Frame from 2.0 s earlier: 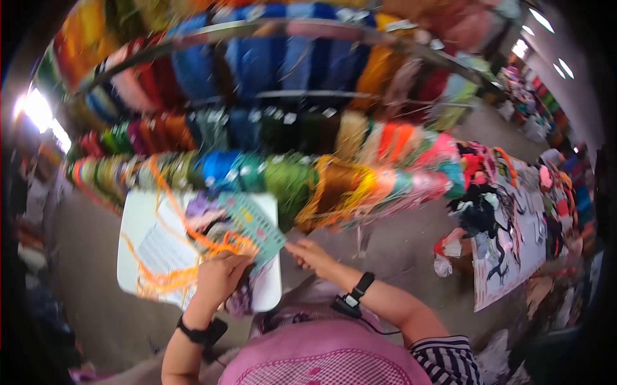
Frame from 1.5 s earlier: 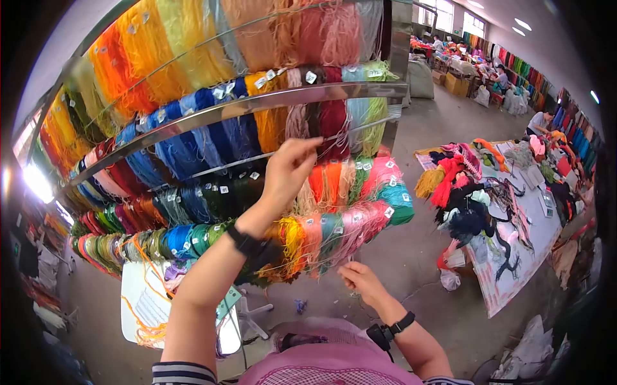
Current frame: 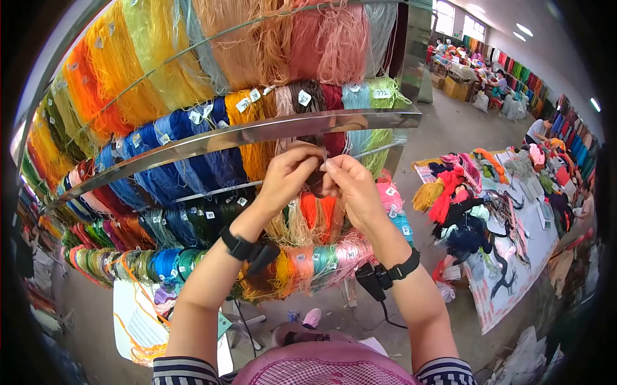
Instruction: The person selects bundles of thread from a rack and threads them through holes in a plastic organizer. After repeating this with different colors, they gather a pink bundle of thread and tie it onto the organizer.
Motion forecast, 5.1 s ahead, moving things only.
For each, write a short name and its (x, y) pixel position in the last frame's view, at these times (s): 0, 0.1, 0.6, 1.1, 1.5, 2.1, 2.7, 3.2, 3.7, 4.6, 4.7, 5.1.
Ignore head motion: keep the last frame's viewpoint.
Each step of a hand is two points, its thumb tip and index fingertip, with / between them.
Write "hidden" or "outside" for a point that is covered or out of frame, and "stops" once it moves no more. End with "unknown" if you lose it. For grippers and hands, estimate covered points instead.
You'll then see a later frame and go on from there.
brown thread bundle: (323, 164) (325, 156) (369, 265) (395, 313) (375, 248) (382, 283) (396, 301) (363, 314) (404, 359) (268, 364) (264, 364) (253, 361)
left hand: (316, 159)/(321, 156) (317, 146)/(322, 142) (307, 157)/(309, 143) (311, 141)/(302, 138) (321, 198)/(320, 200) (312, 185)/(311, 156) (320, 234)/(321, 231) (359, 342)/(359, 336) (333, 339)/(334, 340) (265, 351)/(283, 354) (260, 352)/(277, 355) (241, 349)/(261, 354)
right hand: (328, 165)/(324, 169) (331, 165)/(327, 171) (384, 329)/(386, 329) (405, 308)/(398, 306) (378, 247)/(366, 237) (403, 287)/(400, 292) (400, 306)/(395, 308) (383, 319)/(381, 322) (421, 352)/(416, 356) (282, 369)/(276, 362) (277, 368)/(272, 361) (269, 365)/(263, 359)

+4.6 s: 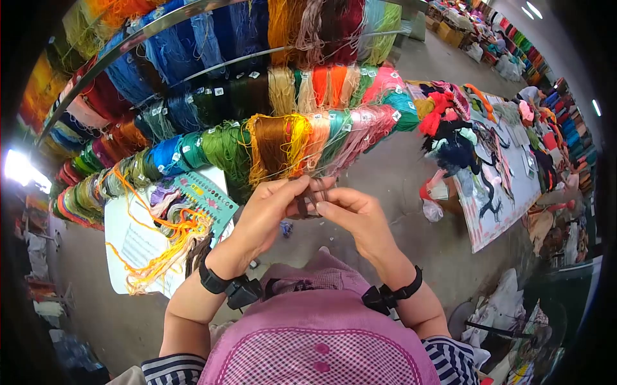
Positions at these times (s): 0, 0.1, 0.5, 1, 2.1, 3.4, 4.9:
brown thread bundle: (306, 203) (300, 205) (287, 203) (270, 190) (289, 180) (335, 157) (316, 167)
left hand: (305, 178)/(323, 185) (299, 180)/(317, 187) (276, 181)/(297, 189) (256, 183)/(277, 185) (262, 177)/(275, 184) (292, 60)/(327, 56) (285, 165)/(316, 158)
right hand: (323, 206)/(314, 201) (316, 208)/(308, 202) (306, 204)/(298, 199) (279, 199)/(272, 194) (291, 191)/(285, 188) (329, 174)/(328, 174) (326, 167)/(317, 169)

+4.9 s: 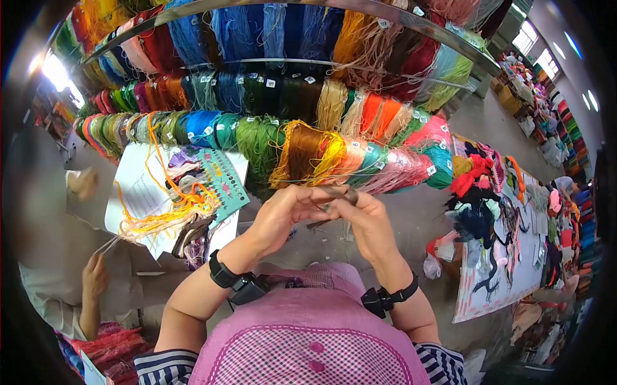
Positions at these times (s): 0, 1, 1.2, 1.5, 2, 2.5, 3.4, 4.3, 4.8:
brown thread bundle: (334, 198) (411, 210) (300, 199) (252, 208) (255, 216) (243, 215) (239, 209) (250, 221) (174, 229)
left hand: (305, 186)/(337, 189) (71, 185)/(80, 174) (180, 201)/(194, 202) (214, 207)/(224, 207) (217, 209)/(223, 209) (203, 212)/(208, 213) (204, 209)/(204, 207) (216, 221)/(218, 215) (108, 231)/(115, 228)
right hand: (343, 202)/(335, 200) (403, 194)/(403, 194) (280, 196)/(283, 192) (233, 205)/(235, 204) (223, 213)/(226, 206) (224, 212)/(228, 202) (227, 208)/(229, 198) (223, 214)/(222, 198) (224, 215)/(225, 199)

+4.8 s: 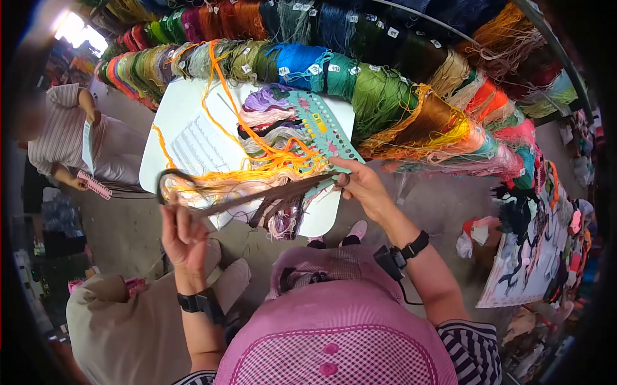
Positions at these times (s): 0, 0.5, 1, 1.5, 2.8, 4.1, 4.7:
teal plastic thread organizer cards with threads: (325, 133) (322, 134) (323, 127) (323, 127) (323, 127) (323, 127) (312, 147)
left hand: (159, 206)/(172, 201) (122, 213)/(133, 230) (160, 239)/(164, 247) unknown
right hand: (337, 181)/(333, 159) (338, 171)/(330, 163) (362, 196)/(354, 179) (540, 197)/(529, 198) (565, 99)/(561, 93) (470, 172)/(469, 166) (320, 161)/(322, 145)

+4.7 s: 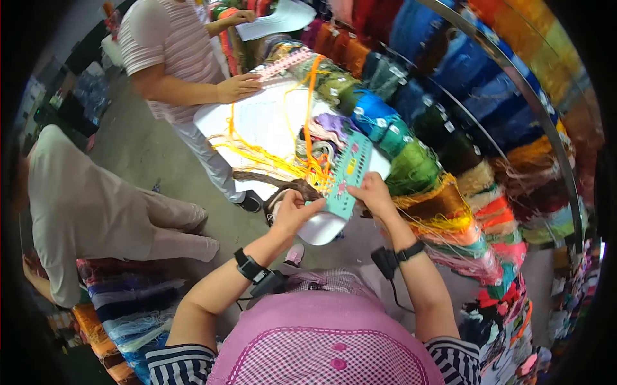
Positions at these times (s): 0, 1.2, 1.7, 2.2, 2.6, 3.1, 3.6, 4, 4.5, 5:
teal plastic thread organizer cards with threads: (348, 175) (350, 175) (325, 172) (289, 157) (336, 187) (339, 190) (339, 187) (338, 186) (337, 159) (333, 157)
small dark green threader: hidden hidden (362, 218) (390, 254) (352, 219) (358, 215) (353, 211) (354, 210) (361, 223) (359, 212)
left hand: (317, 201)/(309, 198) (296, 125)/(325, 132) (340, 178)/(348, 176) (305, 162)/(312, 159) (342, 216)/(352, 200) (335, 192)/(343, 190) (329, 185)/(340, 185) (335, 195)/(339, 187) (337, 162)/(336, 151) (338, 164)/(334, 154)
right hand: (348, 189)/(355, 179) (378, 226)/(369, 210) (375, 228)/(379, 221) (396, 255)/(396, 251) (359, 225)/(355, 218) (368, 219)/(365, 215) (361, 217)/(360, 210) (364, 217)/(363, 211) (372, 227)/(369, 221) (366, 221)/(360, 218)

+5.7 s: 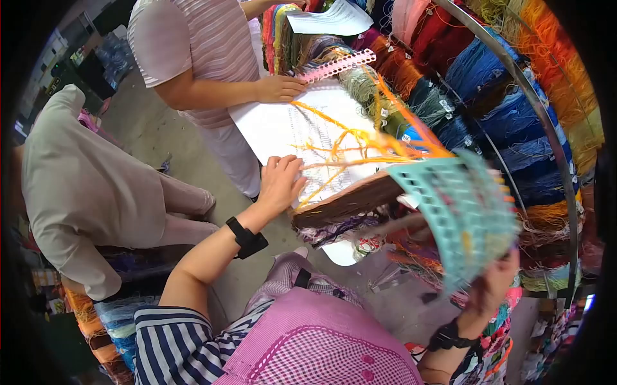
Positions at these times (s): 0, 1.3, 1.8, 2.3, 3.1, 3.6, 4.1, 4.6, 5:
teal plastic thread organizer cards with threads: (463, 217) (419, 165) (368, 183) (360, 191) stops
printed paper sheet: (313, 144) (326, 148) (346, 116) (346, 116) (346, 116) (346, 116) hidden hidden hidden
blue thread strand: hidden hidden hidden hidden (504, 136) (451, 247) (401, 307) (416, 306) (441, 306)
left hand: (304, 179)/(303, 165) (307, 177)/(310, 150) (402, 111)/(406, 109) (500, 76)/(499, 74) (489, 99)/(487, 100) (509, 88)/(507, 88) (507, 90)/(504, 91) (509, 97)/(505, 99) (513, 109)/(509, 107)
right hand: (488, 262)/(499, 233) (425, 191)/(433, 175) (370, 202)/(383, 179) (491, 135)/(498, 114) (492, 171)/(491, 173) (405, 326)/(405, 323) (403, 318)/(402, 319) (426, 319)/(425, 321) (450, 317)/(448, 318)

